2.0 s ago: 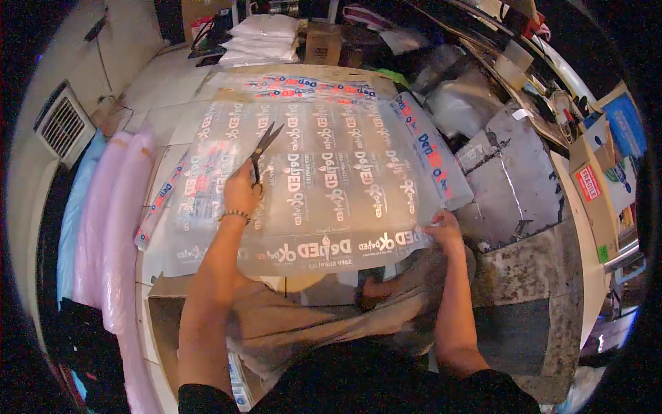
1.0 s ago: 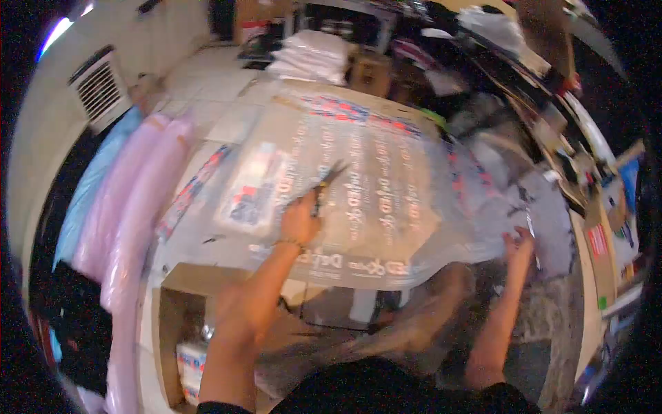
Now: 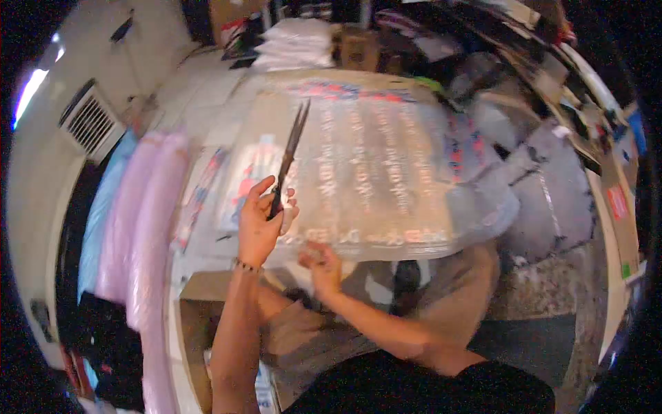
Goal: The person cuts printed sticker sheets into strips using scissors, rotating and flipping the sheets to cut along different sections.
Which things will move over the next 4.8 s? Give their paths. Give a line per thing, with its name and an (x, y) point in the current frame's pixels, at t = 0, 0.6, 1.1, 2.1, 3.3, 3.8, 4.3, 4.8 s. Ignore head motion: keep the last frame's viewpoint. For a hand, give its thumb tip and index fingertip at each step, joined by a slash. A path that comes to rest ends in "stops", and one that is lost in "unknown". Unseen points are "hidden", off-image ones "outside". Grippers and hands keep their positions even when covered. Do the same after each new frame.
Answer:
black scissors with white-wrapped handle: (287, 166) (254, 314) (255, 299) (230, 305) (258, 290) (256, 294) (257, 245) (265, 184)
large translucent printed sticker sheet: (362, 176) (337, 187) (337, 192) (348, 179) (347, 181) (351, 181) (354, 182) (365, 187)
left hand: (286, 211)/(271, 183) (262, 345)/(254, 322) (259, 331)/(252, 307) (230, 345)/(229, 320) (269, 326)/(266, 310) (265, 327)/(260, 309) (263, 274)/(263, 262) (267, 198)/(268, 194)
right hand: (303, 256)/(306, 245) (298, 260)/(304, 248) (300, 262)/(303, 253) (303, 262)/(304, 253) (271, 256)/(279, 240) (268, 258)/(278, 241) (273, 263)/(274, 249) (279, 264)/(282, 249)

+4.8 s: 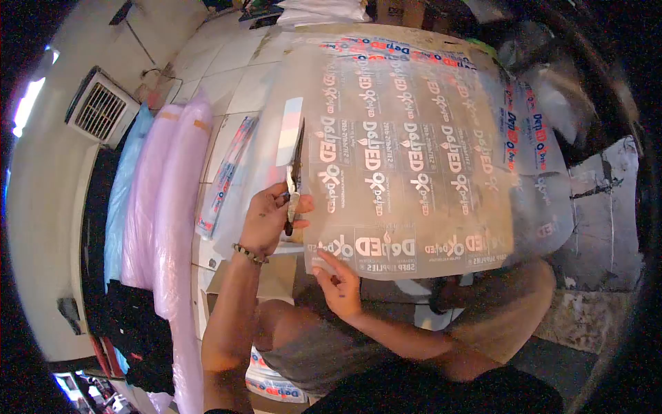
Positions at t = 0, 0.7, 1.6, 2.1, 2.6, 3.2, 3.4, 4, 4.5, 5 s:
black scissors with white-wrapped handle: (296, 176) (307, 96) (202, 102) (209, 256) (281, 212) (289, 203) (297, 206) (273, 261) (291, 369) (445, 242)
large translucent printed sticker sheet: (414, 166) (415, 173) (412, 161) (410, 158) (410, 158) (406, 151) (410, 154) (429, 157) (393, 111) (365, 116)
left hand: (299, 197)/(301, 188) (311, 109)/(316, 113) (210, 127)/(201, 112) (233, 280)/(209, 261) (286, 261)/(270, 228) (299, 250)/(283, 223) (301, 251)/(288, 221) (323, 308)/(274, 280) (348, 366)/(295, 372) (468, 276)/(438, 255)
right hand: (317, 271)/(320, 252) (323, 275)/(324, 258) (336, 285)/(344, 258) (388, 318)/(386, 309) (550, 240)/(557, 228) (548, 159)/(547, 148) (564, 123)/(565, 118) unknown

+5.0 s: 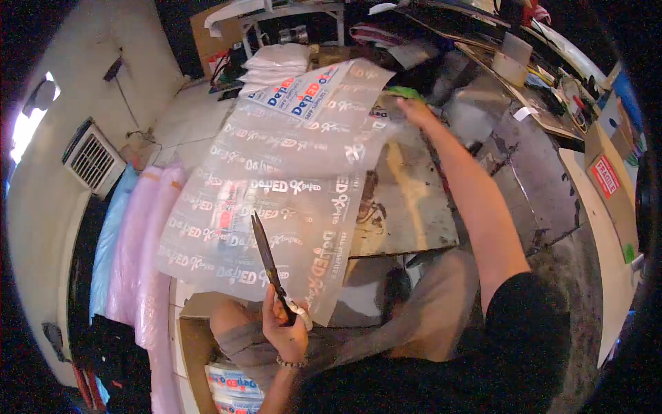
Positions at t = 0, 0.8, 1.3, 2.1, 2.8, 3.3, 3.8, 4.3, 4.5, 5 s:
black scissors with white-wrapped handle: (274, 277) (241, 313) (155, 381) (68, 320) (55, 261) (51, 112) (132, 141) (175, 153) (185, 144) (229, 119)
large translucent printed sticker sheet: (279, 186) (286, 211) (275, 237) (256, 225) (252, 224) (292, 213) (312, 180) (335, 201) stops
left hand: (304, 307)/(269, 287) (273, 342)/(239, 321) (176, 397)/(160, 387) (80, 340)/(62, 321) (56, 267)/(52, 247) (55, 115)/(64, 86) (128, 170)/(125, 145) (169, 180)/(165, 152) (177, 177)/(176, 147) (218, 158)/(222, 121)
right hand: (395, 100)/(399, 107) (363, 146)/(374, 144) (368, 156)/(382, 139) (376, 161)/(383, 154) (373, 154)/(375, 147) (486, 121)/(492, 111) (470, 206)/(480, 195) (475, 210)/(479, 198) (478, 195)/(483, 183) (471, 109)/(464, 81)

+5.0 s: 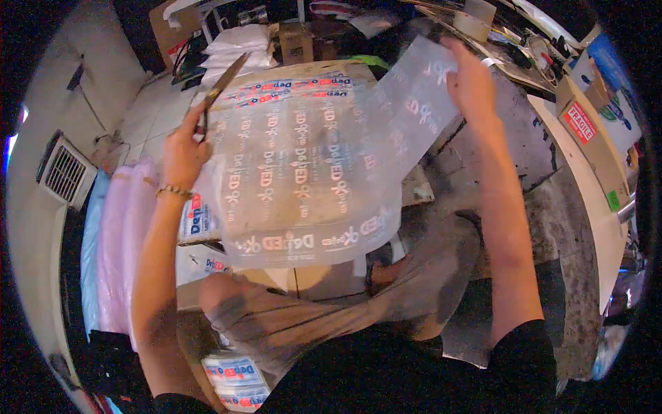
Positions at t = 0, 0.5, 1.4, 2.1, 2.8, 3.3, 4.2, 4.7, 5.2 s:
black scissors with white-wrapped handle: (212, 98) (170, 129) (205, 218) (216, 210) (241, 180) (234, 178) (233, 173) (226, 167) (222, 167)
large translucent printed sticker sheet: (316, 171) (298, 170) (288, 193) (298, 199) (294, 194) (293, 188) (298, 189) (299, 190) (306, 187)
left hand: (203, 140)/(205, 101) (183, 167)/(165, 141) (225, 243)/(205, 227) (240, 238)/(217, 220) (246, 216)/(237, 189) (239, 218)/(225, 189) (241, 203)/(231, 182) (234, 195)/(225, 173) (232, 194)/(222, 175)
right hand: (455, 73)/(448, 48) outside (331, 86)/(314, 62) (278, 242)/(274, 232) (308, 257)/(310, 233) (380, 182)/(392, 154) (385, 168)/(388, 142) (303, 256)/(307, 232) (310, 246)/(309, 238)

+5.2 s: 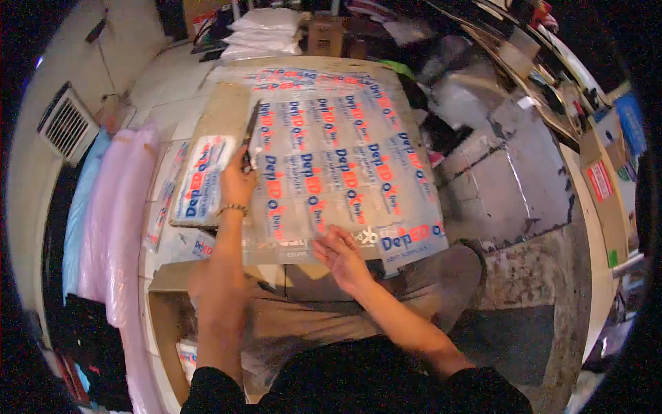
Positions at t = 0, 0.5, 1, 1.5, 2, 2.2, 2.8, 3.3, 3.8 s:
black scissors with white-wrapped handle: (248, 140) (252, 140) (258, 137) (256, 120) (228, 150) (259, 248) (294, 262) (292, 258) (292, 251)
left hand: (254, 170)/(247, 148) (251, 174)/(248, 149) (257, 172)/(254, 149) (254, 152)/(251, 129) (242, 180)/(226, 162) (280, 285)/(265, 258) (309, 294)/(297, 271) (306, 291)/(294, 269) (305, 282)/(293, 262)
right hand: (333, 237)/(331, 228) (422, 173)/(435, 158) (423, 188)/(434, 167) (322, 239)/(324, 217) (302, 222)/(308, 208) (298, 218)/(306, 202) stops

